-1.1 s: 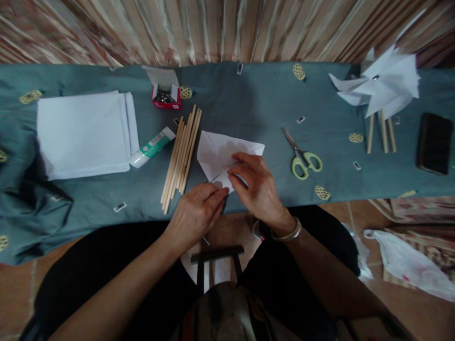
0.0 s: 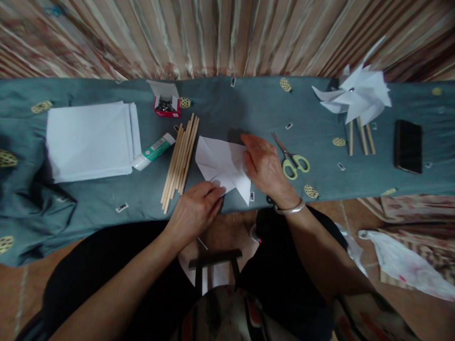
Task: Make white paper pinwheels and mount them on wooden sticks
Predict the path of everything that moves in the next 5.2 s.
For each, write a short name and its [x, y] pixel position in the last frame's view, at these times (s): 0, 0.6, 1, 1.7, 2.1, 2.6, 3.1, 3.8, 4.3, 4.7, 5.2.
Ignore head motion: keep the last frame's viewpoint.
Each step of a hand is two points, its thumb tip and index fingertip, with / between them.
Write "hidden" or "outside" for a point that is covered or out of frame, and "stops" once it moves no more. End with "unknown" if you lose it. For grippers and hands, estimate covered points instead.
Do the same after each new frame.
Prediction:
white paper pinwheel: [226, 170] [235, 174] [238, 178] stops
left hand: [221, 198]/[225, 191] [213, 192]/[221, 186] [241, 209]/[241, 198] [238, 209]/[241, 205] [234, 210]/[237, 205] [235, 213]/[245, 202] stops
right hand: [248, 155]/[238, 136] [261, 164]/[258, 157] [265, 183]/[263, 175] [265, 199]/[255, 192] [257, 201]/[254, 201] [245, 189]/[243, 191] [244, 187]/[242, 189] [244, 188]/[243, 190] [246, 188]/[241, 190] [246, 189]/[239, 188] [244, 193]/[232, 188]

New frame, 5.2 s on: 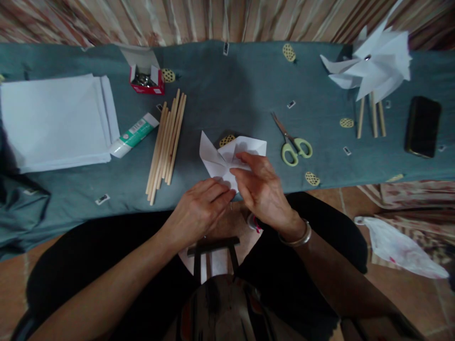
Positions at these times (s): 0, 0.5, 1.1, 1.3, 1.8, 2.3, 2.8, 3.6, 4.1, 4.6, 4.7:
left hand: [230, 202]/[236, 195] [231, 202]/[232, 198] [225, 197]/[232, 190] [212, 183]/[220, 178] [234, 202]/[236, 190] [228, 198]/[234, 195] [224, 198]/[227, 195] [223, 198]/[226, 196] [224, 199]/[233, 185] [224, 199]/[232, 189] [224, 199]/[232, 190]
right hand: [238, 181]/[224, 177] [231, 183]/[221, 176] [255, 145]/[248, 125] [261, 151]/[257, 135] [259, 171]/[258, 161] [282, 171]/[266, 161] [267, 184]/[248, 180] [249, 181]/[243, 183] [234, 174]/[229, 176] [231, 174]/[224, 171] [231, 174]/[224, 170]

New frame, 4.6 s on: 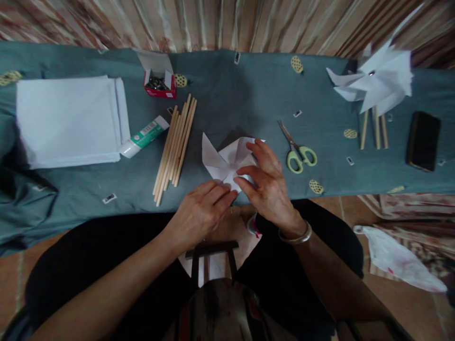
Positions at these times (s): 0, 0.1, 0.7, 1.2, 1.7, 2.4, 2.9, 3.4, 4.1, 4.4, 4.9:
left hand: [230, 203]/[238, 193] [230, 203]/[238, 194] [231, 203]/[237, 195] [232, 203]/[238, 196] [231, 204]/[237, 197] [231, 203]/[236, 197] [231, 204]/[236, 197] [231, 202]/[234, 198] [231, 203]/[235, 197] [232, 202]/[231, 201] [232, 203]/[235, 197]
right hand: [238, 179]/[231, 175] [238, 179]/[231, 174] [238, 179]/[232, 175] [239, 181]/[233, 178] [239, 183]/[224, 175] [247, 183]/[227, 173] [245, 181]/[227, 169] [235, 186]/[216, 169] [247, 179]/[231, 170] [236, 182]/[218, 170] [241, 180]/[227, 173]

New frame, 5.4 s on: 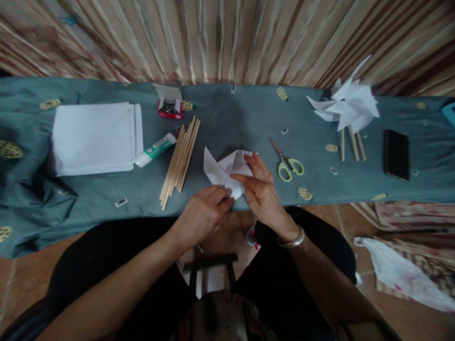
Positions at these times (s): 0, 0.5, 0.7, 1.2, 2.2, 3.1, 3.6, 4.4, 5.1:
white paper pinwheel: [227, 174] [226, 173] [227, 173] [228, 174] [230, 174] [233, 169] [237, 169] [242, 173] [241, 174]
left hand: [229, 207]/[233, 205] [229, 208]/[231, 204] [229, 208]/[232, 204] [229, 207]/[232, 203] [210, 182]/[195, 150] [232, 175]/[224, 165] [239, 173]/[231, 164] [243, 176]/[236, 168] [245, 178]/[235, 172]
right hand: [247, 184]/[230, 177] [236, 188]/[223, 180] [247, 184]/[231, 175] [243, 188]/[229, 181] [249, 177]/[254, 155] [272, 169]/[273, 150] [256, 191]/[250, 189] [250, 183]/[247, 185] [248, 182]/[245, 182]

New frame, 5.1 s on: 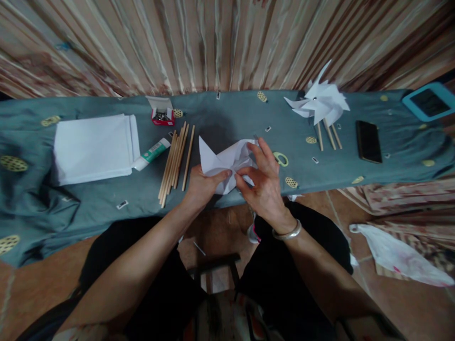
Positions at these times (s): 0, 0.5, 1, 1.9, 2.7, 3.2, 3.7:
white paper pinwheel: [230, 168] [229, 166] [200, 155] [24, 124] [61, 129] [68, 129] [73, 129]
left hand: [233, 171]/[225, 167] [231, 169]/[224, 162] [201, 158]/[191, 152] [40, 129]/[6, 121] [62, 133]/[52, 129] [69, 134]/[58, 130] [74, 135]/[60, 129]
right hand: [237, 174]/[234, 175] [236, 176]/[235, 180] [255, 152]/[251, 151] [165, 115]/[161, 117] [160, 116]/[164, 117] [159, 115]/[162, 118] [160, 116]/[160, 118]

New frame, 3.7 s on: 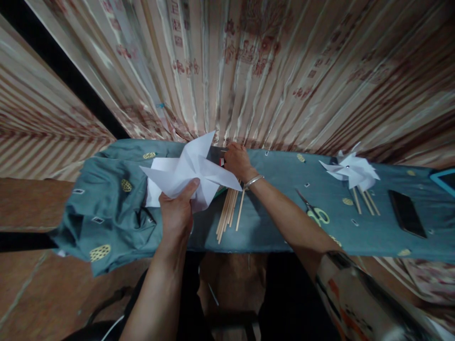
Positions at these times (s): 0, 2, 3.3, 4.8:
white paper pinwheel: [197, 174] [200, 168] [235, 174] [244, 176]
small metal thumbtack: hidden [237, 160] [272, 195] [286, 198]
left hand: [200, 179]/[187, 172] [208, 172]/[196, 167] [238, 178]/[228, 176] [246, 181]/[235, 177]
right hand: [225, 161]/[223, 162] [238, 160]/[235, 162] [274, 199]/[268, 199] [289, 200]/[281, 198]

